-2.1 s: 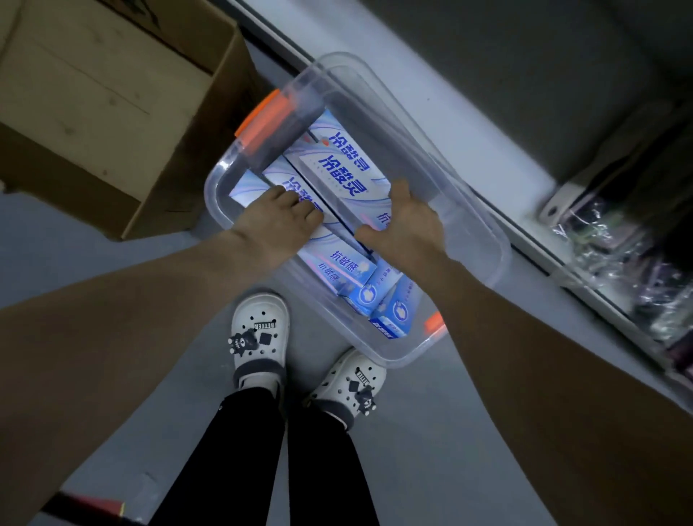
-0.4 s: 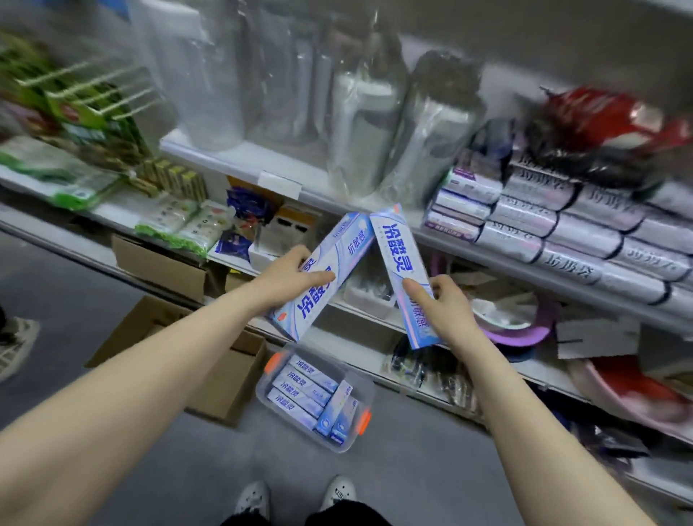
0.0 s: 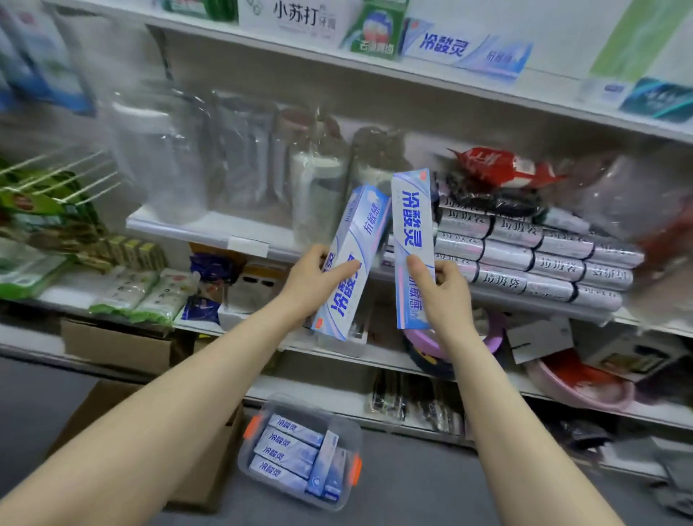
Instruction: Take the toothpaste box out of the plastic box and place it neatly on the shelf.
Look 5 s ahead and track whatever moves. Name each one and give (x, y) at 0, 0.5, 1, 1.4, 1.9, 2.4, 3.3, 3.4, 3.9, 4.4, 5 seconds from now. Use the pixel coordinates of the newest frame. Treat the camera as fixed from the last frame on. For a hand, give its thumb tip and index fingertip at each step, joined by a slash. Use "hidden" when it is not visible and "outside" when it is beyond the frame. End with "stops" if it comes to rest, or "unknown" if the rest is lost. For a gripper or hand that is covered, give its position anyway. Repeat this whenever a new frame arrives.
blue and white toothpaste box: (414, 249) (483, 165) (518, 54) (484, 55) (496, 45) (496, 45) hidden hidden hidden hidden hidden
blue and white toothpaste box: (351, 261) (397, 168) (408, 102) (399, 107) (413, 127) (442, 173) (511, 55) (508, 53) (493, 50) stops
left hand: (357, 263)/(340, 263) (403, 169)/(383, 171) (411, 104)/(394, 101) (407, 107)/(389, 101) (418, 127)/(408, 118) (446, 173)/(449, 164) (442, 52)/(459, 11) (440, 54)/(459, 15) (439, 65)/(448, 44) (461, 56)/(458, 41) (458, 57)/(452, 59)
right hand: (411, 257)/(418, 272) (484, 167)/(487, 191) (516, 46)/(540, 62) (495, 46)/(509, 52) (487, 50)/(465, 56) (514, 154)/(505, 149) (570, 60)/(582, 58) (560, 67)/(590, 42) (542, 75)/(551, 52) (530, 64)/(548, 58) (523, 63)/(551, 56)

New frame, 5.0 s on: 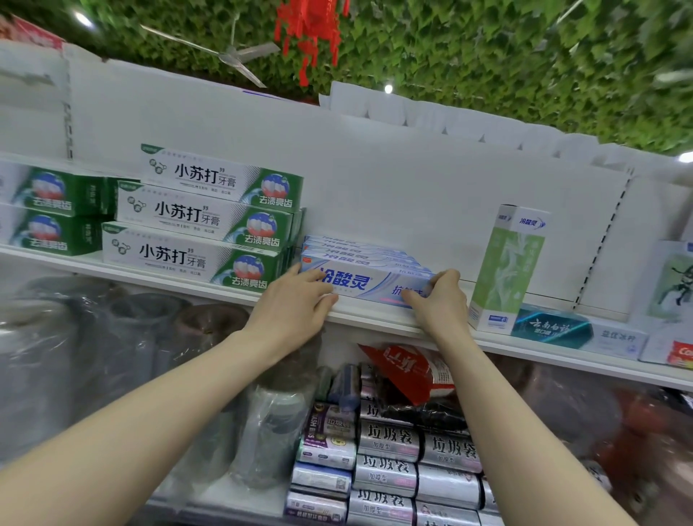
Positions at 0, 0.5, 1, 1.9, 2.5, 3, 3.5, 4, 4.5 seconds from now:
blue and white toothpaste box: (366, 282) (364, 283) (358, 282) (315, 339) stops
left hand: (332, 293)/(332, 290) (340, 292)/(336, 284) (351, 289)/(348, 271) outside/(215, 497) outside outside outside outside outside
right hand: (407, 290)/(432, 284) (406, 291)/(425, 278) (405, 290)/(414, 269) outside/(255, 523) outside outside outside outside outside

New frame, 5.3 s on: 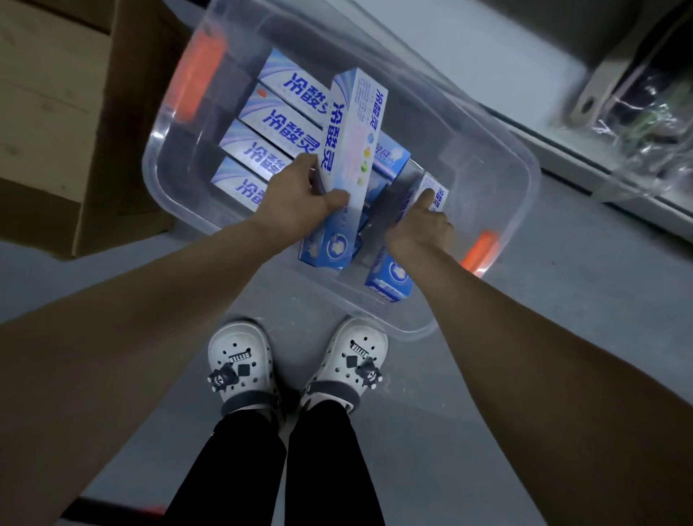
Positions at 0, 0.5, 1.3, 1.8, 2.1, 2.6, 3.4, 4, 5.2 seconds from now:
right hand: (399, 223)/(430, 197) (387, 216)/(415, 221) unknown

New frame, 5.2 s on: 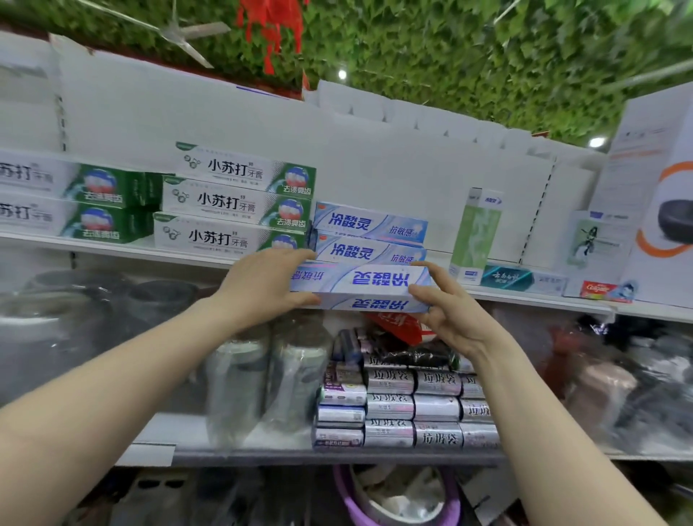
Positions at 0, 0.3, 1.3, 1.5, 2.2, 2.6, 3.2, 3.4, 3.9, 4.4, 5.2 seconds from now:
blue and white toothpaste box: (363, 286) (355, 284) (370, 328) (368, 286) (389, 234) (378, 228) (372, 227) (374, 228) (367, 220) stops
left hand: (322, 296)/(317, 250) (307, 302)/(303, 260) (357, 286)/(357, 262) (336, 251)/(331, 231) (341, 226)/(325, 198) (346, 231)/(325, 193) (328, 251)/(343, 227) (336, 250)/(342, 232) (365, 237)/(345, 230) (367, 232)/(343, 233) (327, 274)/(328, 260)
right hand: (409, 290)/(406, 266) (406, 294)/(411, 265) (360, 345)/(360, 307) (386, 331)/(393, 306) (433, 250)/(434, 230) (416, 239)/(423, 216) (415, 246)/(411, 225) (409, 254)/(403, 237) (386, 235)/(385, 233) (383, 231)/(376, 234) (368, 281)/(365, 269)

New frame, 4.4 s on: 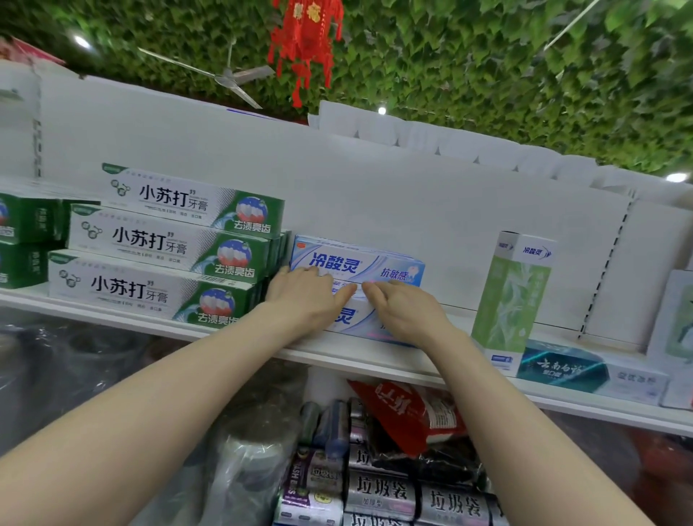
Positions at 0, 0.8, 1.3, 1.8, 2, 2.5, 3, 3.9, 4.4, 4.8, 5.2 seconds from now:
left hand: (350, 285)/(325, 283) (263, 353)/(272, 330) outside outside outside outside outside outside outside outside outside
right hand: (373, 286)/(368, 287) (329, 367)/(330, 345) outside outside outside outside outside outside outside outside outside

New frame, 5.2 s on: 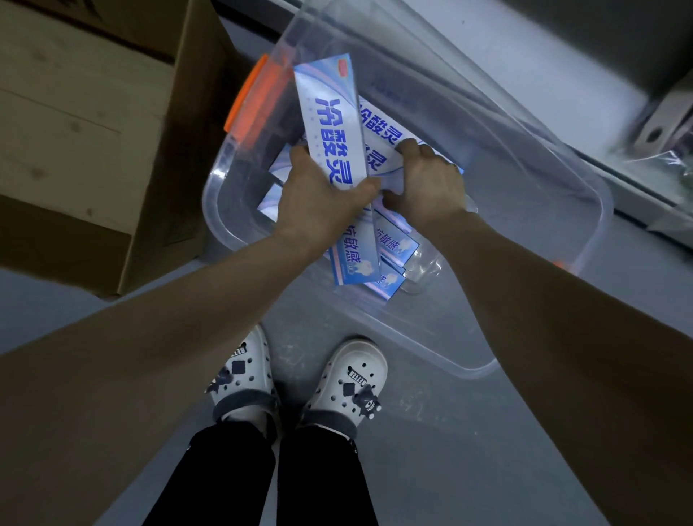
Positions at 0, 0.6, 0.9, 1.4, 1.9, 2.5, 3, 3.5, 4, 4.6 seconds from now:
blue and white toothpaste box: (337, 170) (341, 175) (363, 200) hidden hidden hidden hidden hidden hidden hidden
blue and white toothpaste box: (395, 174) (428, 220) (463, 261) hidden hidden hidden hidden hidden hidden hidden
left hand: (373, 181)/(322, 157) (384, 176)/(333, 165) (416, 201)/(358, 182) unknown
right hand: (383, 196)/(404, 153) (427, 221)/(450, 217) (438, 256)/(445, 257) unknown

